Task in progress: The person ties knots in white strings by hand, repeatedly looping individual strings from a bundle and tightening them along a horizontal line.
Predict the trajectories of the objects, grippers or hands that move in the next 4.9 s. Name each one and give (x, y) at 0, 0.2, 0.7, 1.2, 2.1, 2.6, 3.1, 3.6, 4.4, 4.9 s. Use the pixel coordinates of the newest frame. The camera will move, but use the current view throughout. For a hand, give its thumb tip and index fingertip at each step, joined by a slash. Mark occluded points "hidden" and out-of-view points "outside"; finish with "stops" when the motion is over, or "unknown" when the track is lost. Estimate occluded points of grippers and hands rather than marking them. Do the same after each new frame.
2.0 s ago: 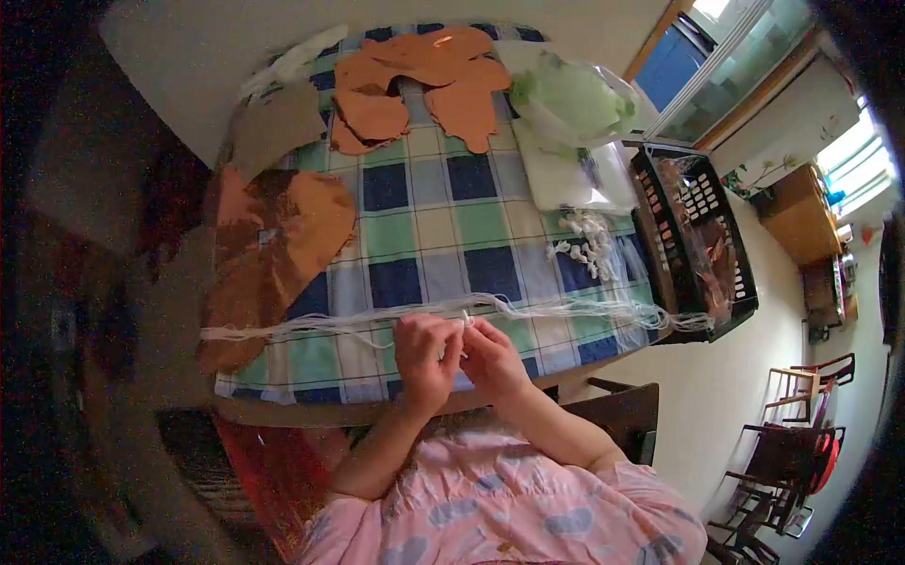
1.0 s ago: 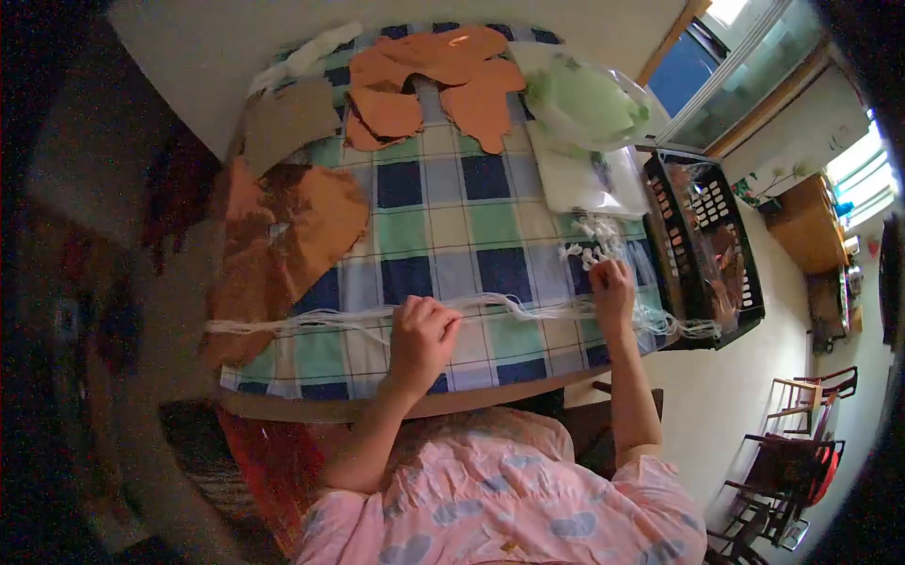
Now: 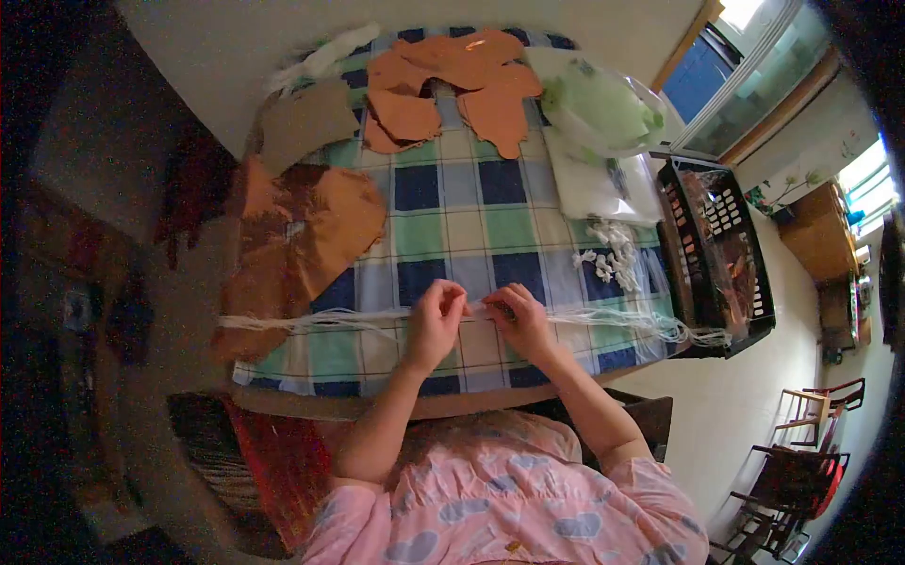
white string: (474, 307) (473, 306) (487, 307) (466, 308) (469, 310) (433, 303) (408, 275) (455, 312) (465, 293) (484, 276)
left hand: (464, 298)/(461, 293) (463, 297)/(461, 294) (471, 313)/(467, 308) (476, 307)/(474, 299) (474, 329)/(476, 313) (390, 312)/(381, 294) (369, 288)/(348, 269) (452, 325)/(442, 331) (459, 296)/(472, 306) (469, 312)/(492, 274)
right hand: (491, 310)/(490, 301) (490, 312)/(489, 300) (508, 310)/(507, 300) (469, 309)/(458, 294) (471, 313)/(464, 301) (489, 302)/(479, 306) (476, 301)/(470, 307) (473, 303)/(468, 311) (476, 298)/(469, 296) (504, 276)/(488, 272)

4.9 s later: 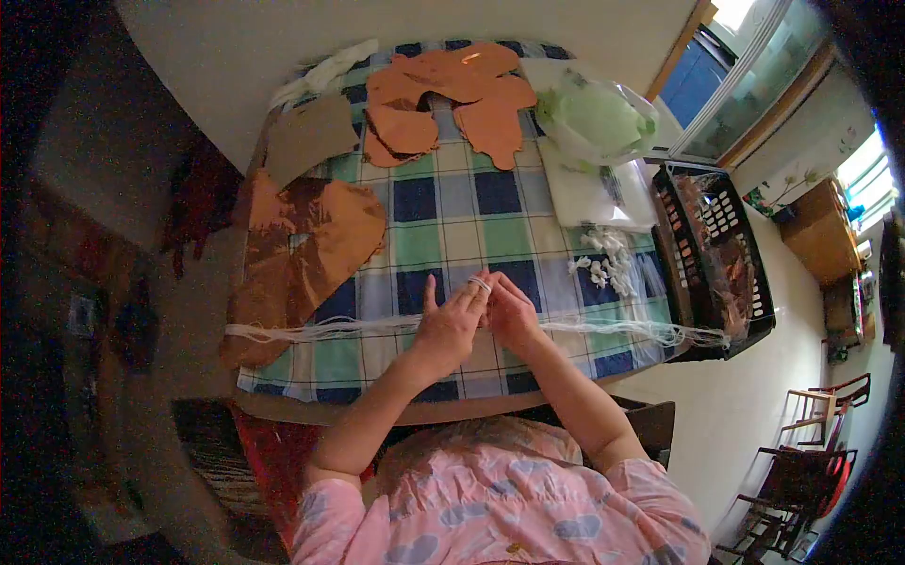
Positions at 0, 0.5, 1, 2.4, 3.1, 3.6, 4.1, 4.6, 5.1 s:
white string: (479, 284) (478, 274) (483, 274) (473, 266) (461, 290) (458, 294) (459, 314) (471, 336) (473, 343)
left hand: (465, 319)/(487, 282) (468, 308)/(483, 267) (487, 304)/(490, 269) (472, 288)/(475, 259) (451, 285)/(456, 301) (451, 297)/(462, 309) (459, 333)/(458, 316) (458, 352)/(472, 336) (464, 350)/(468, 342)
right hand: (498, 283)/(484, 280) (488, 290)/(476, 287) (478, 303)/(469, 288) (482, 290)/(473, 289) (488, 281)/(486, 290) (469, 306)/(466, 306) (478, 324)/(471, 322) (485, 335)/(479, 331) (494, 344)/(486, 341)

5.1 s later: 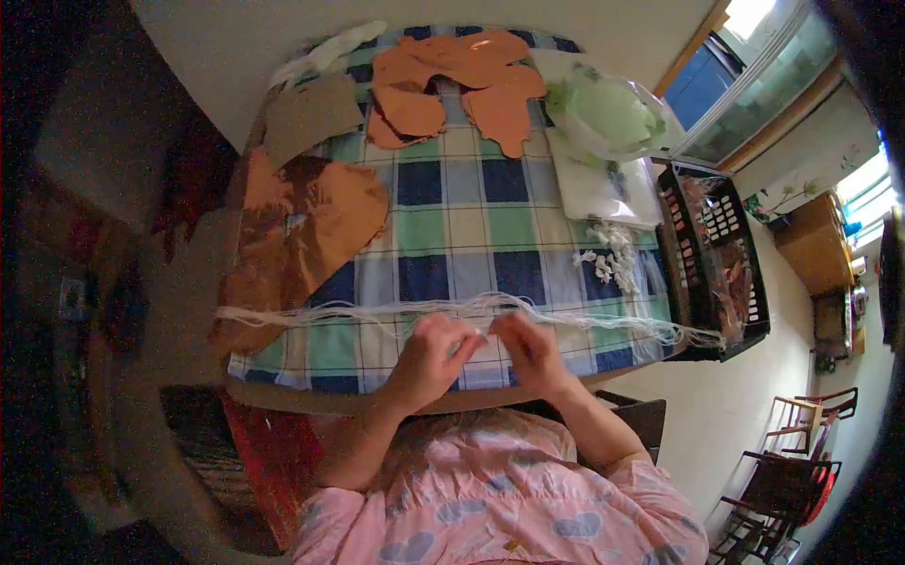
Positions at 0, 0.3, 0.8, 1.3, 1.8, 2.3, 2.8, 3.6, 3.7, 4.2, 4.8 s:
white string: (479, 333) (482, 328) (485, 342) (475, 350) (475, 355) (485, 354) (491, 356) (487, 350) (486, 342) (485, 333) (574, 336)
left hand: (470, 340)/(473, 333) (481, 337)/(493, 338) (475, 343)/(473, 343) (472, 343)/(470, 341) (466, 327)/(487, 345) (485, 358)/(483, 376) (480, 371)/(479, 361) (482, 363)/(479, 359) (475, 350)/(472, 346) (480, 337)/(475, 328) (513, 361)/(522, 350)
right hand: (501, 335)/(494, 332) (497, 327)/(488, 322) (490, 354)/(487, 341) (484, 360)/(483, 348) (499, 366)/(496, 361) (496, 361)/(492, 350) (498, 358)/(496, 357) (498, 352)/(497, 343) (490, 360)/(491, 352) (492, 347)/(498, 339) (554, 330)/(557, 320)

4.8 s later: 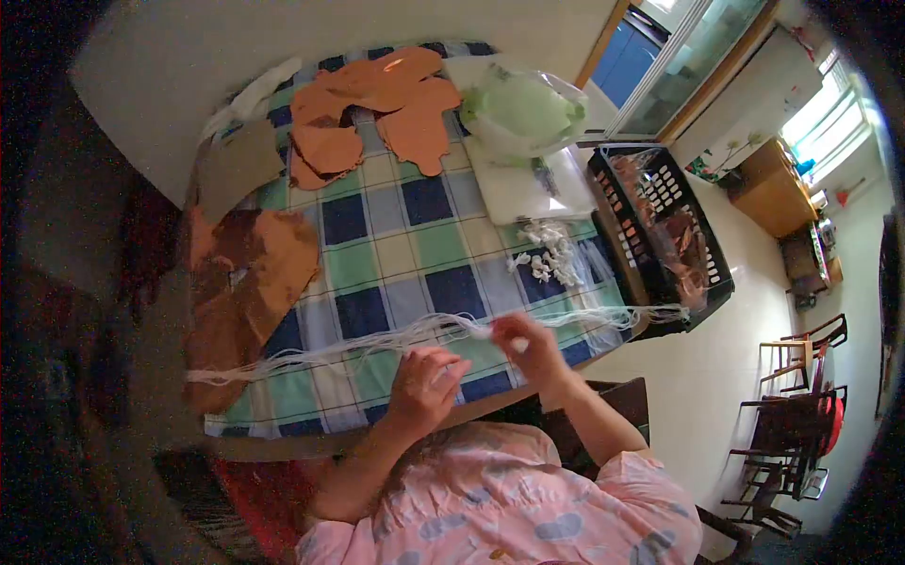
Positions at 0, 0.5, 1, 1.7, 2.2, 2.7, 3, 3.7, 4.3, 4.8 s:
white string: (518, 343) (608, 281) (580, 306) hidden hidden hidden hidden hidden hidden hidden
white string: hidden hidden hidden hidden (396, 317) (413, 317) (417, 331) (389, 297) (376, 323) (389, 330)
left hand: (457, 380)/(463, 368) (397, 380)/(400, 373) (395, 370)/(396, 366) (440, 327)/(437, 326) (369, 307)/(366, 307) (375, 302)/(386, 302) (413, 334)/(414, 327) (386, 308)/(390, 302) (363, 320)/(367, 318) (379, 325)/(381, 319)
right hand: (496, 341)/(497, 330) (598, 268)/(600, 257) (563, 295)/(564, 291) (427, 343)/(420, 315) (436, 322)/(434, 329) (432, 326)/(430, 330) (428, 322)/(424, 321) (385, 340)/(375, 312) (392, 328)/(384, 338) (399, 314)/(394, 322)

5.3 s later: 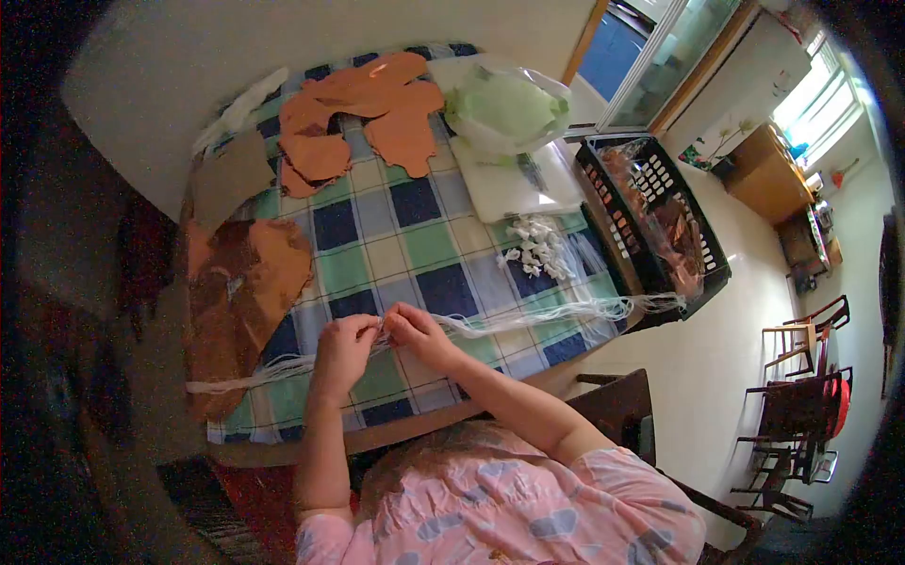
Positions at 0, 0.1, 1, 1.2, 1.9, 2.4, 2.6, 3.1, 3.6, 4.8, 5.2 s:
white string: (382, 326) (384, 335) (377, 307) (386, 314) (369, 315) (366, 311) (375, 317) (392, 340) (397, 343) (408, 356) (400, 369)
left hand: (377, 328)/(379, 319) (380, 338)/(385, 330) (370, 308)/(370, 301) (381, 320)/(382, 311) (363, 309)/(363, 302) (361, 315)/(359, 308) (362, 325)/(370, 317) (380, 360)/(391, 342) (391, 362)/(392, 338) (401, 362)/(408, 360) (391, 360)/(404, 361)
right hand: (389, 317)/(387, 328) (391, 316)/(387, 327) (387, 324)/(379, 327) (383, 324)/(376, 325) (379, 331)/(374, 338) (386, 319)/(386, 329) (384, 324)/(385, 331) (400, 318)/(397, 318) (407, 342)/(403, 341) (411, 364)/(401, 347) (418, 380)/(410, 370)

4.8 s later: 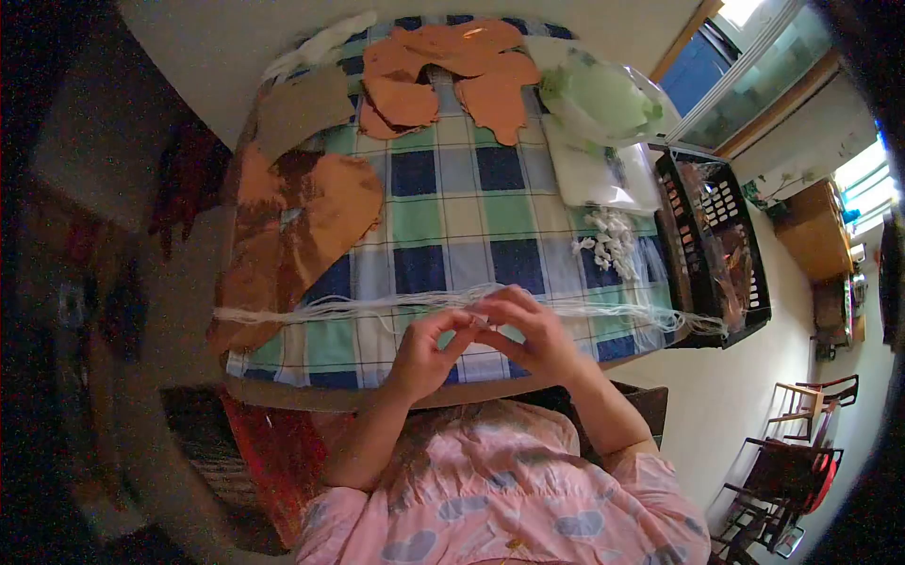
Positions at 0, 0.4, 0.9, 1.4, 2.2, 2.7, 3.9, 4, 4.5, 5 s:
white string: (482, 322) (468, 334) (486, 340) (471, 316) (491, 350) (483, 335) (481, 310) (487, 309) (511, 302) (587, 263)
left hand: (471, 327)/(477, 326) (460, 322)/(472, 327) (473, 329)/(480, 337) (461, 328)/(459, 325) (475, 354)/(476, 351) (472, 345)/(475, 337) (465, 315)/(465, 313) (469, 312)/(471, 310) (501, 302)/(498, 303) (583, 256)/(579, 244)
right hand: (486, 331)/(481, 312) (486, 349)/(480, 337) (501, 350)/(502, 338) (500, 341)/(511, 316) (476, 324)/(474, 320) (478, 323)/(481, 316) (483, 318)/(478, 319) (492, 316)/(483, 316) (582, 259)/(574, 242) (609, 232)/(600, 224)

